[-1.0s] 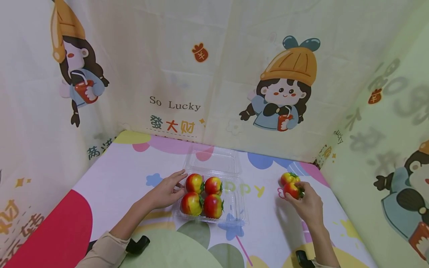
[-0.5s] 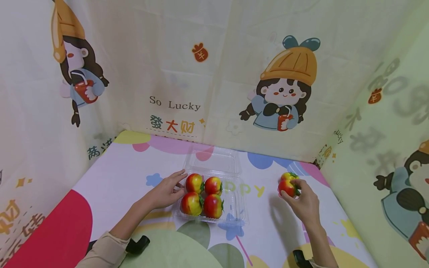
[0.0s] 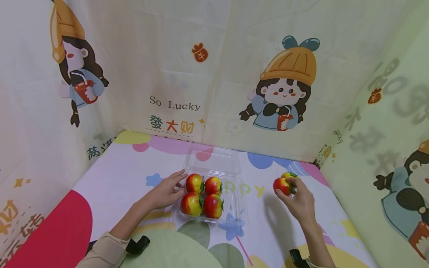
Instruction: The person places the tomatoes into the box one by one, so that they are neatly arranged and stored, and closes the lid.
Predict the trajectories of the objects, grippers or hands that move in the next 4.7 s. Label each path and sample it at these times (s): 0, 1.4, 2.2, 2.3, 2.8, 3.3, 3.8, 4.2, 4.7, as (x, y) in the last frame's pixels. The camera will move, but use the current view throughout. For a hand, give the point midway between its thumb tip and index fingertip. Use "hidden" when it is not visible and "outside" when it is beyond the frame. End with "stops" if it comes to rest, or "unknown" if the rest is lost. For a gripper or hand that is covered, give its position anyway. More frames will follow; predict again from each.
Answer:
red and yellow tomato: (282, 187) (266, 180) (254, 179) (253, 178) (246, 178) (239, 180) (234, 185) (232, 186) (230, 188)
right hand: (285, 188) (267, 181) (256, 180) (254, 180) (246, 179) (239, 181) (235, 185) (232, 186) (230, 187)

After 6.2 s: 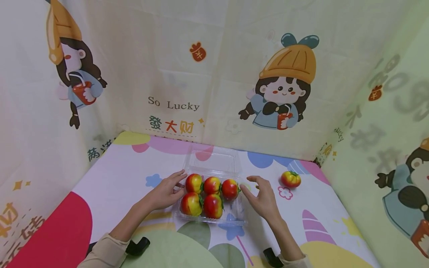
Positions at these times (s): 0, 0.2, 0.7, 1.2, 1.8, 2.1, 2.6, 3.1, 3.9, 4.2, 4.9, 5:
right hand: (245, 186) (248, 186) (256, 187) (264, 185) (273, 184) (278, 184) (283, 182) (286, 177) (287, 176) (288, 177) (292, 178) (292, 178)

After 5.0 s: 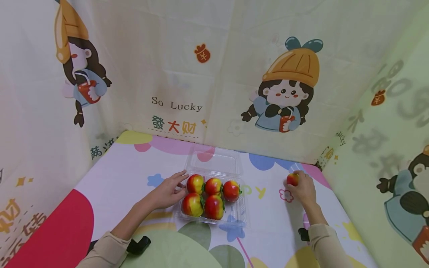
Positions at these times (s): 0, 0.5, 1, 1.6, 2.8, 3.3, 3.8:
red and yellow tomato: (293, 180) (293, 180) (290, 178) (286, 179) (275, 183) (268, 184) (260, 184)
right hand: (293, 181) (293, 181) (291, 179) (287, 179) (276, 184) (269, 186) (261, 187)

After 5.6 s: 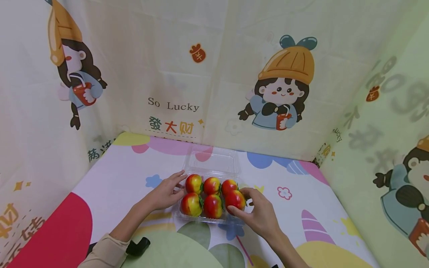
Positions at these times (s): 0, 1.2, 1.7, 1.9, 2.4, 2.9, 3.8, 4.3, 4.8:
right hand: (233, 203) (240, 194) (244, 176) (245, 171) (242, 165) (239, 163) (245, 159) (249, 153) (256, 151)

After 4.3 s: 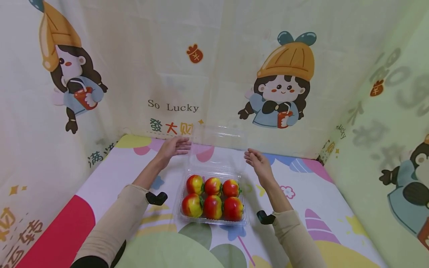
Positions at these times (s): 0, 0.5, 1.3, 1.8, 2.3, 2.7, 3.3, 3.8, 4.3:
clear plastic box with hinged lid: (214, 182) (215, 182) (214, 187) (214, 193) (214, 194) stops
left hand: (184, 138) (184, 136) (177, 157) (178, 175) (176, 188) (175, 194) (177, 201) (175, 218) (176, 221)
right hand: (250, 153) (255, 150) (260, 169) (258, 183) (255, 198) (253, 202) (249, 211) (248, 226) (246, 227)

